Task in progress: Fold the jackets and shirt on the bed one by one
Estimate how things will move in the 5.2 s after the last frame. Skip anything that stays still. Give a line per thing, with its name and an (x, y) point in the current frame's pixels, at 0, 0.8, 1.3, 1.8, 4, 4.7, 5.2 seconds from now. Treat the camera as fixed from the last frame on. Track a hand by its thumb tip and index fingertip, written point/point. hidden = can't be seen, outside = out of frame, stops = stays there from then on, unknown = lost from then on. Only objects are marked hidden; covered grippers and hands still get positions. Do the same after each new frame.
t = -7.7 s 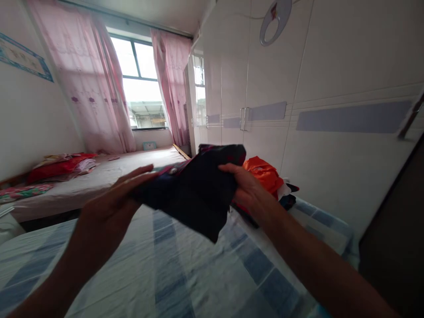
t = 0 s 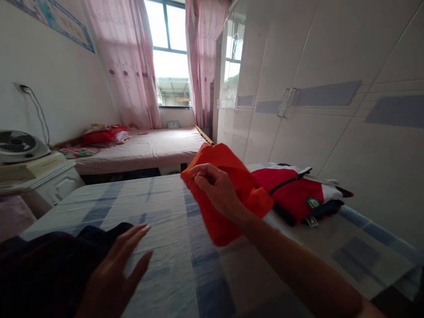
orange jacket: (225, 194) (177, 237) (175, 239) (179, 154) (14, 264) stops
red, white and black jacket: (298, 193) (298, 193) (298, 193) (298, 193) (298, 193) (298, 193) (286, 189)
left hand: (154, 253)/(154, 228) (172, 242)/(172, 232) (165, 235)/(165, 240) (144, 148)/(140, 147) unknown
right hand: (199, 180)/(192, 176) (225, 210)/(220, 207) (223, 215)/(216, 214) (222, 215)/(216, 215) (223, 215)/(216, 215) (291, 177)/(300, 177) (279, 172)/(283, 176)

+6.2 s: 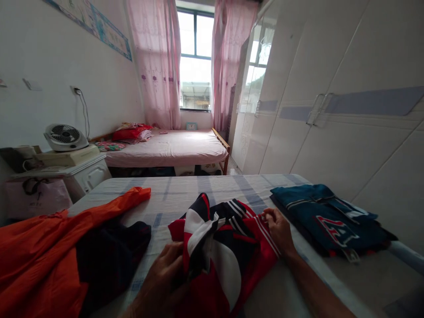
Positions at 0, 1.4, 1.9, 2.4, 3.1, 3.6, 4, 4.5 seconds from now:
red, white and black jacket: (219, 252) hidden hidden (109, 216) stops
teal varsity jacket with letter A: (328, 219) (328, 219) (328, 219) (328, 219) (318, 212) (306, 205) (207, 261) (217, 225)
right hand: (267, 211)/(264, 209) (266, 219)/(261, 216) (264, 219)/(260, 216) (276, 208)/(270, 204) (308, 201)/(317, 203) (261, 178)/(268, 178) (209, 234)/(208, 227) (258, 217)/(255, 214)

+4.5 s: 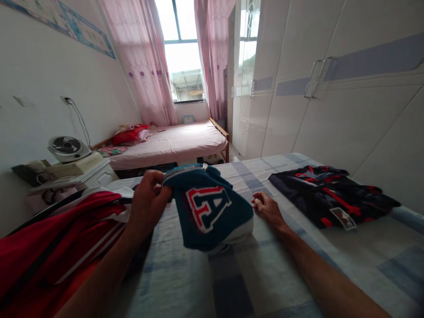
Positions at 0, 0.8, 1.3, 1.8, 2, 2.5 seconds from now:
teal varsity jacket with letter A: (207, 210) hidden hidden (127, 213) stops
black jacket with red print: (331, 196) (331, 196) (331, 196) (331, 196) (331, 196) (321, 195)
right hand: (256, 199)/(254, 197) (254, 203)/(250, 201) (253, 204)/(250, 201) (253, 201)/(250, 200) (274, 188)/(270, 185) (323, 183)/(334, 184)

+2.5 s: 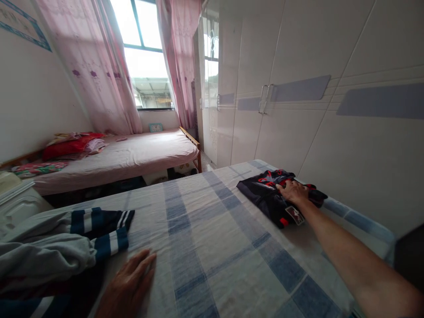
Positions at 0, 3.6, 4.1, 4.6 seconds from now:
black jacket with red print: (278, 196) (260, 242) (236, 243) (236, 243)
left hand: (152, 272)/(156, 257) (210, 245)/(215, 240) (114, 274)/(114, 261) (119, 233)/(116, 224)

